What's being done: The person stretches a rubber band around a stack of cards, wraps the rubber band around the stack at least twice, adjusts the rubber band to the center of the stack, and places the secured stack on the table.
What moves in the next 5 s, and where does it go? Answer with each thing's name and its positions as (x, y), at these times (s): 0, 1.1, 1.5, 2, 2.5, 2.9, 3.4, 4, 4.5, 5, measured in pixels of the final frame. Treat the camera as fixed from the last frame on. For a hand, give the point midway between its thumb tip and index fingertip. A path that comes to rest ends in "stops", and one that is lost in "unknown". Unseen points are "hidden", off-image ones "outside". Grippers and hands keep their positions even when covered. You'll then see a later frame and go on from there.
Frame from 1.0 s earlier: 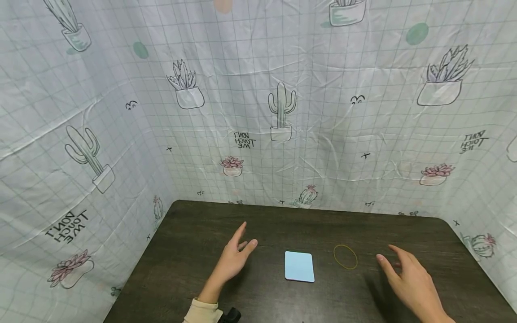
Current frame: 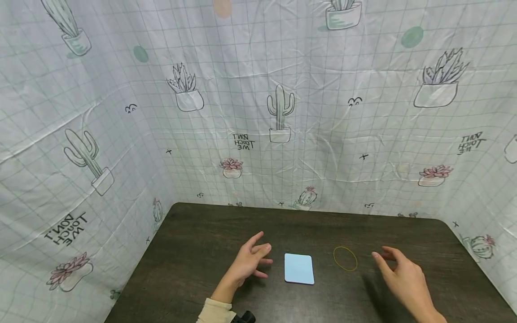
left hand: (275, 237) (286, 244) (288, 246) (291, 247) (295, 252) (295, 256) (297, 258) (296, 256) (297, 261) (297, 262)
right hand: (386, 249) (376, 250) (373, 250) (367, 251) (362, 256) (358, 258) (356, 260) (358, 260) (362, 261) (362, 262)

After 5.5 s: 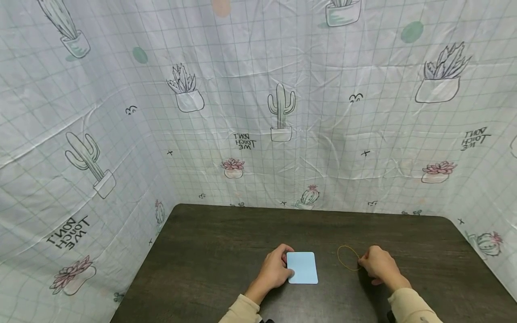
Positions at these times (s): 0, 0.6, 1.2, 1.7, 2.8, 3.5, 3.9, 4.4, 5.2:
stack of light blue cards: (302, 267) (299, 263) (300, 265) (299, 264) (299, 259) (300, 257) (300, 255) stops
yellow rubber band: (349, 257) (349, 258) (345, 258) (338, 254) (350, 251) (349, 252) (347, 253) (344, 254) (339, 256)
left hand: (301, 261) (298, 259) (299, 260) (298, 261) (298, 255) (298, 254) (298, 252) (296, 250) (296, 247)
right hand: (367, 261) (368, 262) (361, 258) (352, 247) (358, 244) (359, 242) (352, 241) (347, 243) (345, 243)

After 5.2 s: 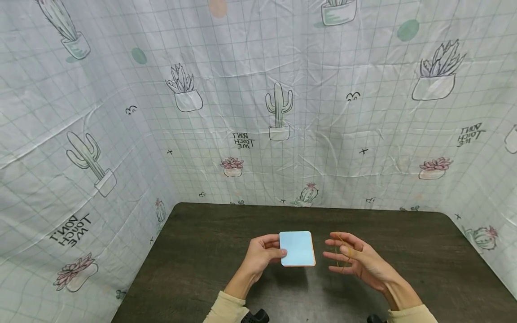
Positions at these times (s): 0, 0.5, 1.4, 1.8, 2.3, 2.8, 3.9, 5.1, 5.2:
stack of light blue cards: (297, 249) (298, 249) (303, 251) (304, 251) (302, 249) (300, 246) (297, 240) (293, 236) (293, 236)
yellow rubber band: (338, 252) (337, 249) (320, 247) (316, 248) (315, 248) (313, 248) (310, 249) stops
left hand: (295, 244) (294, 241) (300, 241) (301, 242) (300, 244) (299, 241) (295, 235) (291, 233) (291, 232)
right hand: (343, 239) (339, 235) (324, 231) (318, 236) (316, 242) (315, 241) (315, 245) (312, 257) (312, 257)

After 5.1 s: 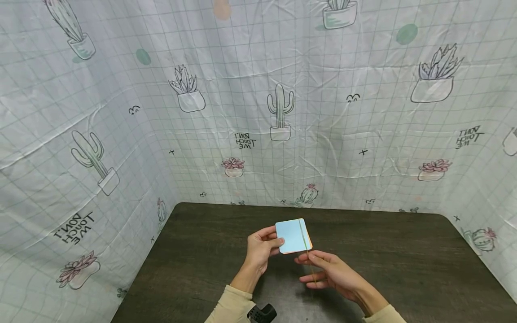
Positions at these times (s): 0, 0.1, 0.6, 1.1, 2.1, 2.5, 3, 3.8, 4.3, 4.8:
stack of light blue cards: (293, 236) (293, 236) (294, 235) (294, 235) (292, 233) (292, 232) (292, 232) (291, 231) (290, 229) (288, 227)
yellow rubber band: (307, 249) (307, 249) (306, 250) (306, 250) (298, 245) (293, 245) (291, 244) (292, 243) (297, 242) (295, 236)
right hand: (312, 257) (312, 257) (310, 262) (309, 268) (299, 273) (289, 274) (286, 274) (295, 269) (313, 249) (327, 242)

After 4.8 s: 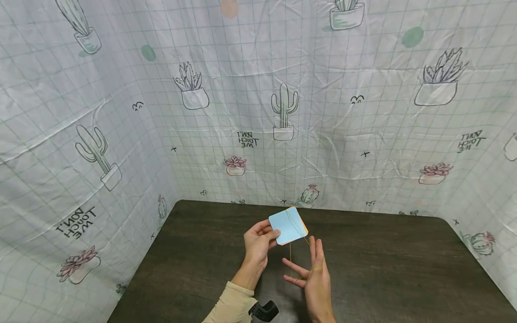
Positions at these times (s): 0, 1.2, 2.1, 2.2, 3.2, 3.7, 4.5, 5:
stack of light blue cards: (288, 226) (295, 244) (300, 253) (298, 251) (295, 237) (296, 238) (294, 242) (295, 243)
yellow rubber band: (296, 236) (301, 252) (307, 256) (306, 253) (300, 237) (301, 238) (299, 243) (298, 244)
left hand: (286, 225) (292, 234) (297, 242) (296, 240) (293, 231) (294, 231) (306, 225) (308, 225)
right hand: (328, 242) (316, 242) (313, 242) (314, 241) (312, 241) (314, 239) stops

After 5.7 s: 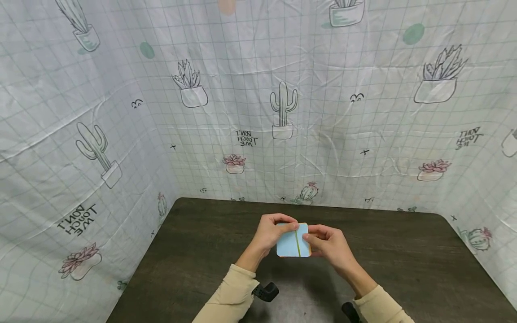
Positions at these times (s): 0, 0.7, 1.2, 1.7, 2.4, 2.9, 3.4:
stack of light blue cards: (293, 240) (293, 238) (293, 237) (299, 230) (295, 237) (292, 238) (299, 233)
yellow rubber band: (297, 240) (297, 239) (297, 238) (301, 229) (294, 238) (292, 239) (299, 233)
left hand: (306, 222) (305, 224) (304, 221) (312, 242) (305, 220) (302, 220) (295, 226)
right hand: (311, 232) (312, 230) (313, 230) (319, 224) (315, 229) (311, 231) (319, 228)

